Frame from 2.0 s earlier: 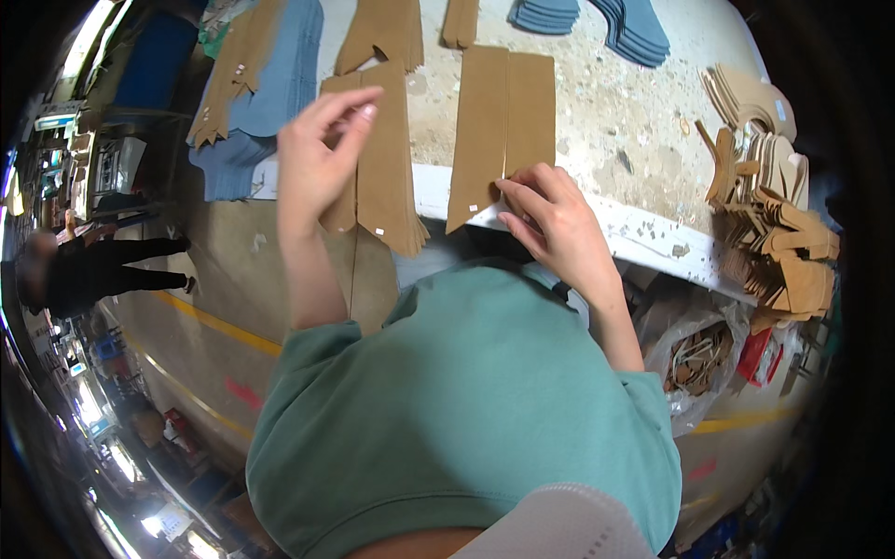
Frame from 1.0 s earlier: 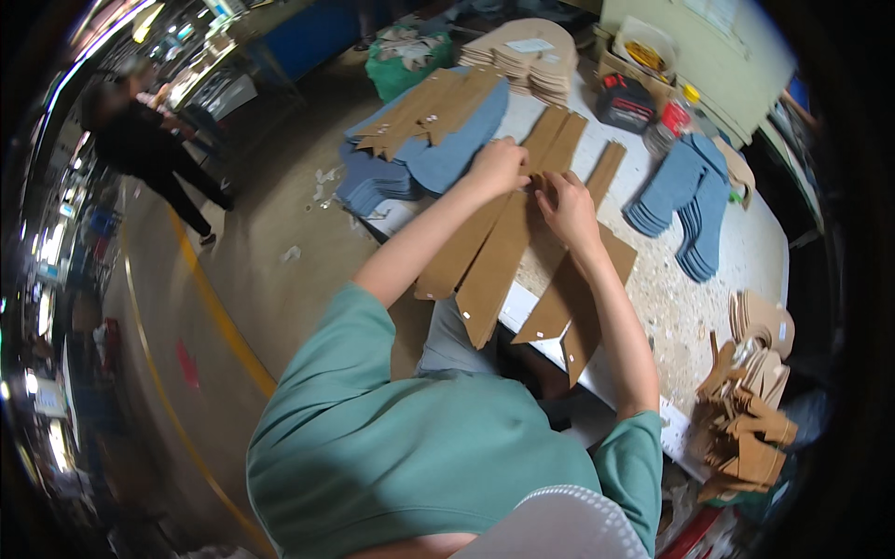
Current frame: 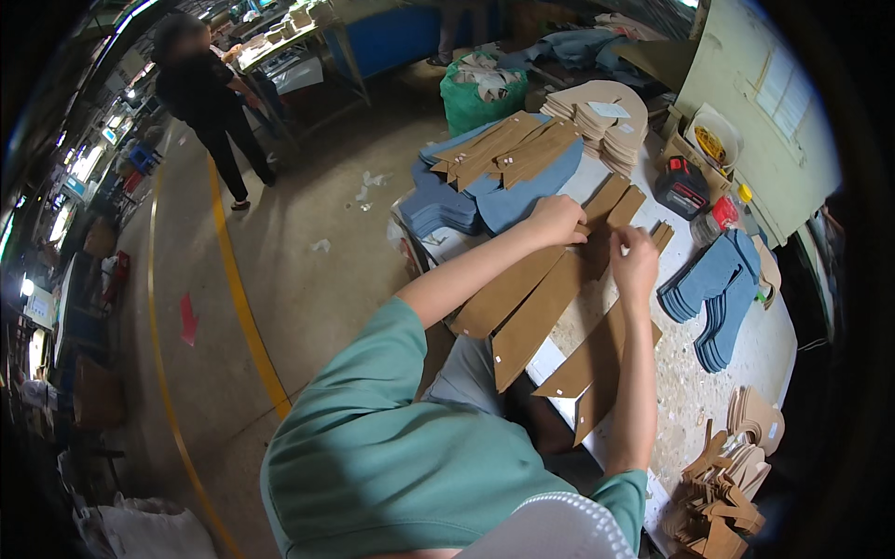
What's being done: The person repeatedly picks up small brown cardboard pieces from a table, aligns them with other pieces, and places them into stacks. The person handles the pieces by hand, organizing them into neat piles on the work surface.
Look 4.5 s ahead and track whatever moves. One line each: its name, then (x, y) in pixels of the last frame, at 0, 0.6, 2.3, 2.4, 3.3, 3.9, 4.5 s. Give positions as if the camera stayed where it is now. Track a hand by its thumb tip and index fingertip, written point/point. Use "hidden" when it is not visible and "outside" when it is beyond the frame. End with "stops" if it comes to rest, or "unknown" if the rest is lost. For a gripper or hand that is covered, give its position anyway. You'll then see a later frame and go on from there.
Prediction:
medium brown pointed strip: (624, 214) (703, 380) (641, 414) (641, 414) (642, 407) stops
medium brown pointed strip: (603, 203) (603, 207) (656, 382) (651, 379) (632, 397) stops
left hand: (581, 245)/(579, 224) (575, 238)/(576, 228) (627, 396)/(646, 362) (617, 401)/(635, 368) (563, 393)/(583, 384) (629, 275)/(632, 268) (625, 275)/(629, 266)
right hand: (616, 234)/(618, 231) (759, 350)/(757, 338) (630, 424)/(644, 409) (630, 424)/(645, 409) (630, 426)/(651, 404) (645, 412)/(663, 396) (644, 415)/(655, 403)

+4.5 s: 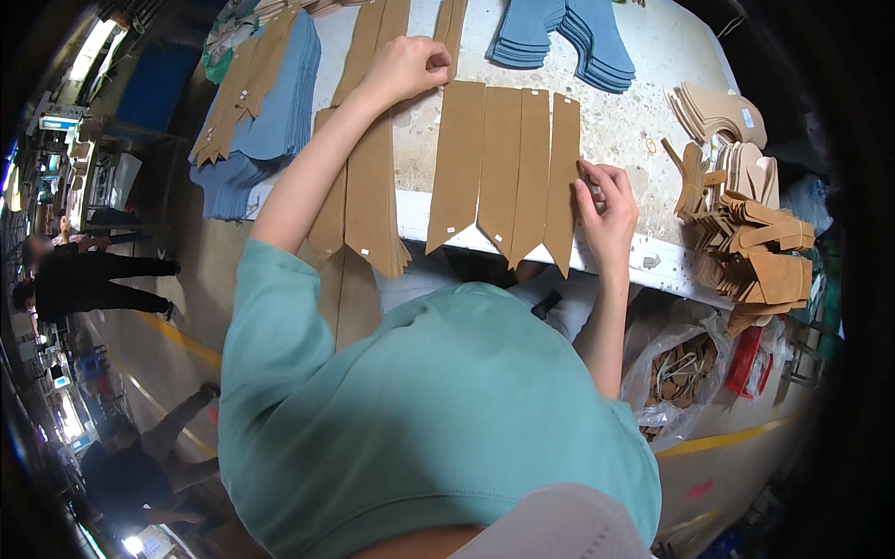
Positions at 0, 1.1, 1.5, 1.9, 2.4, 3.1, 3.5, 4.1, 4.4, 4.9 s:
thin brown strip: (443, 28) (513, 173) (513, 176) (510, 174) (508, 172) (508, 172) (509, 174) (503, 150) (506, 152) (587, 90)
thin brown strip: hidden (441, 36) (441, 36) (440, 40) (452, 11) (501, 173) (497, 173) (502, 150) (507, 151) (596, 93)
left hand: (445, 72)/(442, 62) (449, 61)/(441, 56) (443, 11)/(433, 8) (449, 3)/outside outside (499, 107)/(492, 106) (492, 113)/(483, 109) (495, 95)/(498, 96) (501, 85)/(504, 87) (546, 129)/(559, 152)
right hand: (581, 183)/(583, 163) (545, 148)/(544, 131) (508, 113)/(510, 102) (510, 117)/(512, 109) (545, 87)/(537, 75) (539, 89)/(534, 79) (514, 117)/(518, 109) (514, 94)/(513, 80) (513, 91)/(511, 85) (633, 56)/(625, 45)

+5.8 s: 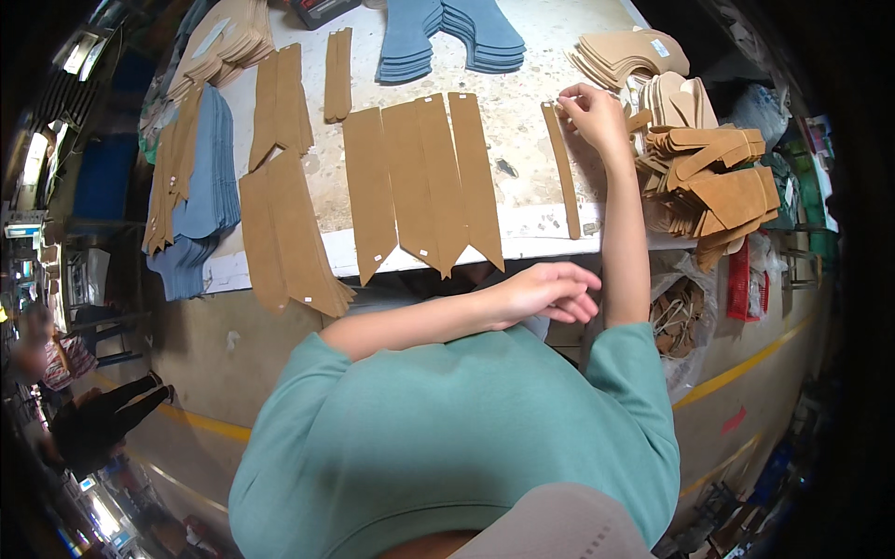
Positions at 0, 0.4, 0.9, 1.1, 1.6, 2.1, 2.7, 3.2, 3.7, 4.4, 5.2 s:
wide brown piece with slanted tip: (369, 189) (369, 189) (369, 189) (369, 189) (369, 189) (369, 189) (369, 189) (369, 189) (369, 189) (369, 189) (391, 275)
wide brown piece with slanted tip: (408, 182) (408, 182) (408, 182) (408, 182) (408, 182) (408, 182) (408, 182) (408, 182) (418, 178) (373, 188) (391, 174)
medium brown pointed strip: (474, 179) (474, 179) (475, 176) (475, 172) (443, 179) (440, 177) (530, 171) stops
medium brown pointed strip: (442, 182) (442, 182) (442, 182) (442, 182) (442, 182) (426, 191) (534, 258) stops
left hand: (579, 283)/(592, 285) (436, 220)/(452, 222) (473, 107)/(464, 89) (474, 105)/(468, 91) (442, 100)/(442, 86) (429, 112)/(425, 94) (517, 98)/(512, 84) (439, 66)/(435, 62) (405, 109)/(402, 95) (365, 117)/(369, 102) (390, 105)/(388, 94)
right hand: (560, 98)/(562, 91) (546, 141)/(546, 126) (490, 246)/(503, 224) (499, 237)/(506, 228) (469, 244)/(464, 241) (452, 238)/(462, 202) (546, 225)/(544, 218) (504, 250)/(510, 217) (444, 258)/(437, 248) (390, 270)/(386, 269) (409, 243)/(413, 216)

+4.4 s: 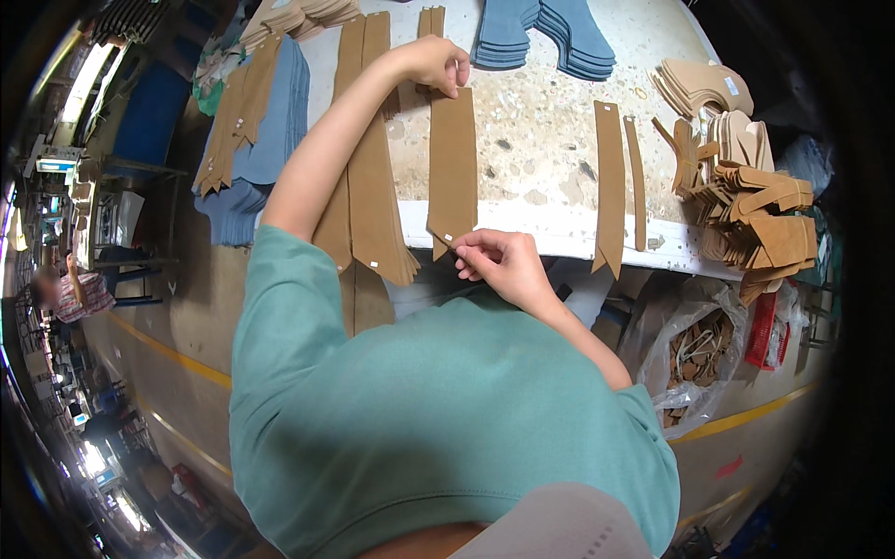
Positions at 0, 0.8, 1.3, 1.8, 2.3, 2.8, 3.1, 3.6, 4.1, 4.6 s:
wide brown piece with slanted tip: (438, 249) (466, 251) (544, 243) (550, 244) (550, 244) (550, 244) (550, 244) hidden hidden hidden
wide brown piece with slanted tip: (453, 165) (474, 155) (563, 164) (570, 164) (568, 140) stops
wide brown piece with slanted tip: (373, 198) (373, 198) (373, 198) (373, 198) (373, 198) (369, 185) (366, 180) (422, 164) (563, 49) (495, 153)
left hand: (449, 95)/(455, 81) (478, 88)/(477, 78) (571, 96)/(573, 87) (507, 87)/(508, 71) (306, 200)/(296, 192) (333, 217)/(314, 209) (333, 219)/(314, 211) (342, 215)/(314, 202) stops
right hand: (460, 248)/(454, 247) (485, 225)/(493, 199) (577, 224)/(578, 216) (581, 230)/(583, 221) (421, 231)/(424, 220) (393, 275)/(375, 242) (387, 268)/(370, 240) (506, 171)/(487, 152) (628, 48)/(597, 12) (516, 236)/(501, 224)

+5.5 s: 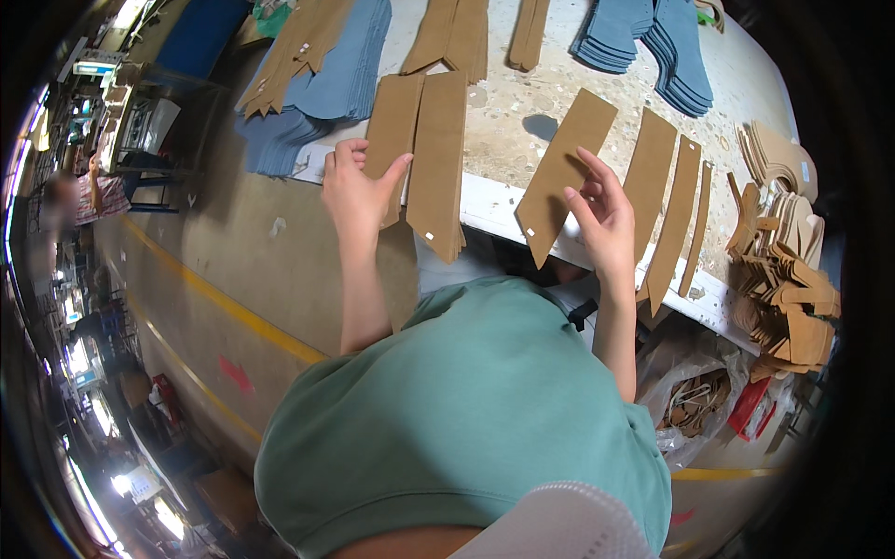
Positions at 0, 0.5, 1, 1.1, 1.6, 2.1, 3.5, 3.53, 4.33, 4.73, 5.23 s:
wide brown piece with slanted tip: (647, 175) (647, 175) (647, 175) (647, 175) (647, 175) (647, 175) (671, 213) (674, 216) (680, 205) stops
medium brown pointed strip: (675, 221) (675, 221) (675, 221) (675, 221) (675, 221) (675, 221) (691, 213) (694, 214) (698, 230) stops
wide brown piece with slanted tip: (564, 170) (591, 174) (595, 177) (596, 177) (591, 179) (588, 172) (588, 172) (588, 172) (588, 172) (568, 183) (568, 181)
wide brown piece with slanted tip: (392, 137) (391, 145) (541, 106) (557, 130) (529, 155) (527, 154) (546, 149) (546, 149) (546, 149) (523, 162) (520, 168)
left hand: (405, 161)/(361, 142) (386, 160)/(358, 130) (496, 113)/(502, 68) (524, 145)/(527, 100) (503, 197)/(511, 154) (502, 195)/(511, 155) (639, 208)/(651, 188) (642, 210)/(654, 192) (492, 140)/(494, 120) (500, 185)/(499, 163) (472, 15)/(463, 10)
right hand: (566, 192)/(576, 155) (604, 201)/(608, 168) (603, 207)/(604, 180) (603, 207)/(605, 180) (592, 212)/(598, 177) (606, 217)/(616, 185) (680, 234)/(692, 213) (686, 235)/(697, 216) (645, 222)/(665, 191) (568, 188)/(594, 142) (576, 191)/(586, 152)

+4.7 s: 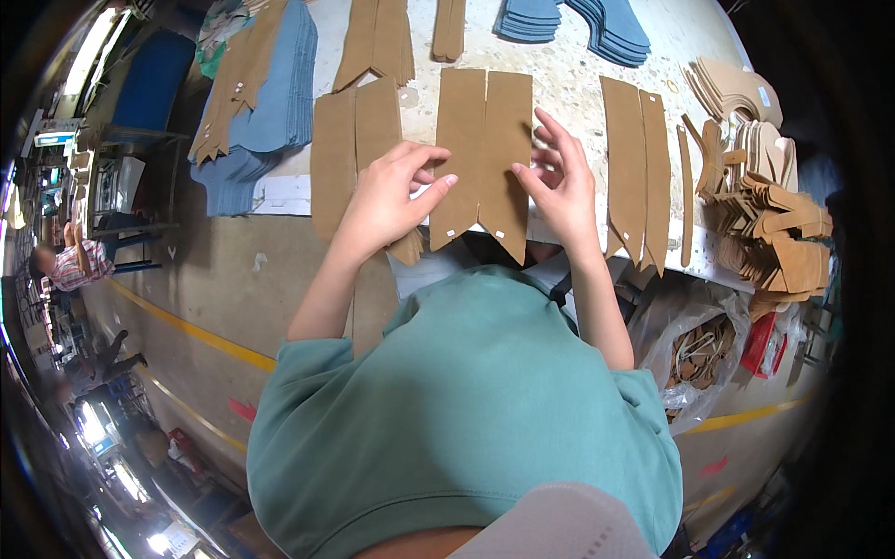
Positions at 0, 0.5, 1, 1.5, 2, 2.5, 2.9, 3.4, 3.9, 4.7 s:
medium brown pointed strip: (357, 42) (357, 42) (364, 29) (373, 18) (547, 69) (540, 141) (529, 135) (507, 41) (341, 11) (366, 40)
medium brown pointed strip: hidden hidden hidden hidden (548, 72) (542, 144) (531, 157) (576, 168) (571, 163) (569, 158)
left hand: (447, 179)/(443, 158) (390, 19)/(382, 16) (370, 18)/(352, 18) outside (553, 26)/outside (528, 67)/(544, 48) (520, 82)/(534, 65) outside outside outside
right hand: (517, 167)/(534, 115) (528, 167)/(529, 127) (539, 159)/(537, 130) (543, 152)/(540, 124) (558, 109)/(562, 64) (557, 192)/(558, 151) (543, 187)/(549, 167) (601, 220)/(603, 180) (582, 204)/(576, 168) (569, 187)/(578, 152)

